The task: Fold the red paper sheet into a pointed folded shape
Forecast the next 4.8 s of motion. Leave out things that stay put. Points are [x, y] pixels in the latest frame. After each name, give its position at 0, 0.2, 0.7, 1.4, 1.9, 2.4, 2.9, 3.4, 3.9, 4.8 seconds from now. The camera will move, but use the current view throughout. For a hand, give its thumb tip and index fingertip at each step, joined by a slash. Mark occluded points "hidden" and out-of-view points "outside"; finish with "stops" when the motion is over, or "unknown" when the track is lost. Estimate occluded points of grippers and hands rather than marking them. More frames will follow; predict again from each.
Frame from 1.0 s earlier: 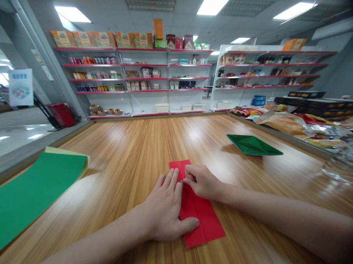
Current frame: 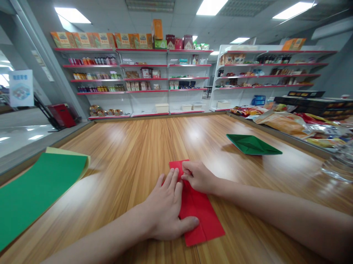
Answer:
left hand: [201, 221]/[184, 181] [200, 220]/[185, 181] [200, 221]/[185, 181] [201, 222]/[184, 180] [199, 223]/[185, 180] [187, 200]/[181, 181] [188, 199]/[182, 183] [187, 200]/[181, 182] [188, 200]/[182, 182] [187, 197]/[182, 182]
right hand: [185, 176]/[190, 177] [182, 168]/[186, 169] [181, 161]/[183, 161] [186, 178]/[193, 181] [190, 188]/[198, 190] [193, 191]/[200, 194] [195, 197]/[202, 200] [199, 209]/[207, 213] [211, 236]/[222, 243] [196, 193]/[202, 198]

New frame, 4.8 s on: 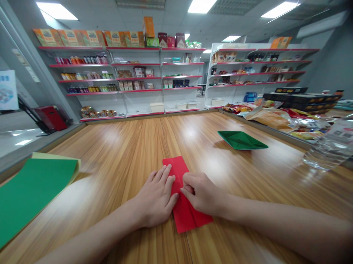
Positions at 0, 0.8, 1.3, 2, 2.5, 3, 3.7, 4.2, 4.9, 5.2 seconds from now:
left hand: [179, 193]/[175, 179] [182, 196]/[175, 177] [182, 209]/[175, 178] [183, 208]/[174, 178] [176, 190]/[174, 177] [177, 191]/[175, 179] [181, 208]/[176, 179] [181, 208]/[178, 177] [177, 195]/[176, 178] [177, 196]/[175, 179]
right hand: [187, 190]/[193, 194] [204, 234]/[215, 237] [184, 183]/[185, 187] [184, 189]/[188, 193] [187, 203]/[191, 205] [196, 226]/[198, 231] [185, 183]/[183, 186] [184, 183]/[185, 186] [187, 193]/[188, 198] [189, 209]/[189, 214]

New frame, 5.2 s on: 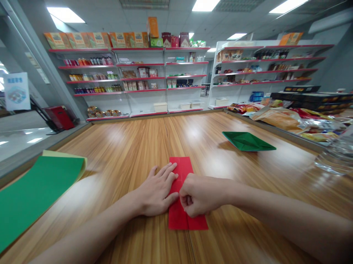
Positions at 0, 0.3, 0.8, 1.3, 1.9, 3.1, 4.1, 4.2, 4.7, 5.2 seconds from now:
red paper sheet: [178, 189] [178, 188] [175, 193] [174, 194] [177, 196] [182, 199] stops
left hand: [181, 197]/[179, 179] [182, 197]/[182, 177] [176, 214]/[188, 178] [173, 219]/[190, 183] [182, 222]/[191, 177] [182, 219]/[191, 185] stops
right hand: [193, 210]/[193, 215] [196, 228]/[197, 231] [187, 221]/[187, 227] [185, 221]/[186, 227] [189, 199]/[188, 202] [195, 191]/[196, 195] [201, 183]/[202, 186] [201, 182]/[202, 185] [205, 174]/[207, 175] [209, 170]/[210, 171]

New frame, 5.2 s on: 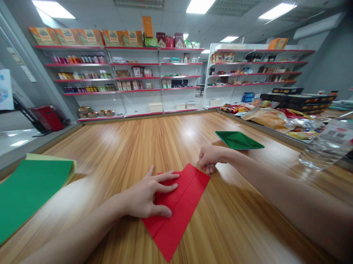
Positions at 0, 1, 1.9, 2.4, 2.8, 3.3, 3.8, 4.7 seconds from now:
red paper sheet: [176, 199] [174, 202] [176, 201] [174, 203] [174, 202] [175, 202] [176, 202] [174, 190]
left hand: [172, 220]/[184, 187] [171, 223]/[185, 191] [170, 223]/[184, 188] [170, 223]/[184, 191] [170, 221]/[184, 189] [170, 221]/[184, 189] [170, 220]/[183, 188] [166, 184]/[168, 181]
right hand: [202, 169]/[203, 170] [190, 193]/[191, 196] [197, 172]/[199, 172] [188, 197]/[187, 200] [192, 191]/[194, 192] [196, 181]/[199, 181] [200, 173]/[203, 172] [191, 196]/[192, 198]

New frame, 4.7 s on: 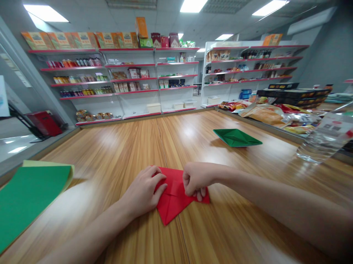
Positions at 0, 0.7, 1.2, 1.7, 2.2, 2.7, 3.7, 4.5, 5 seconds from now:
red paper sheet: [174, 191] [185, 198] [184, 196] [184, 197] [184, 196] [185, 194] [186, 193] [185, 198] [185, 199]
left hand: [165, 184]/[168, 182] [176, 193]/[176, 193] [177, 193]/[174, 196] [176, 193]/[181, 191] [176, 194]/[180, 192] [177, 194]/[179, 192] [176, 194]/[180, 191] [174, 203]/[173, 209] [175, 204]/[175, 210]
right hand: [191, 196]/[192, 198] [182, 186]/[185, 185] [187, 184]/[189, 184] [182, 185]/[185, 184] [185, 184]/[188, 184] [193, 182]/[195, 182] [212, 176]/[214, 177] [183, 190]/[188, 188] [182, 189]/[186, 186]

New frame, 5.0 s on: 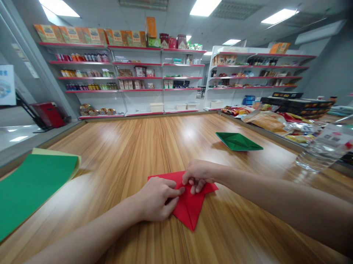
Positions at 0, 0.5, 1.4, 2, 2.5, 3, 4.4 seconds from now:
red paper sheet: [186, 195] [186, 193] [187, 192] [188, 192] [184, 199] [184, 188] [176, 157]
left hand: [177, 199]/[176, 204] [177, 199]/[183, 198] [178, 198]/[183, 199] [180, 196]/[183, 198] [178, 192]/[181, 190] [175, 176]/[169, 181] [148, 152]/[148, 144]

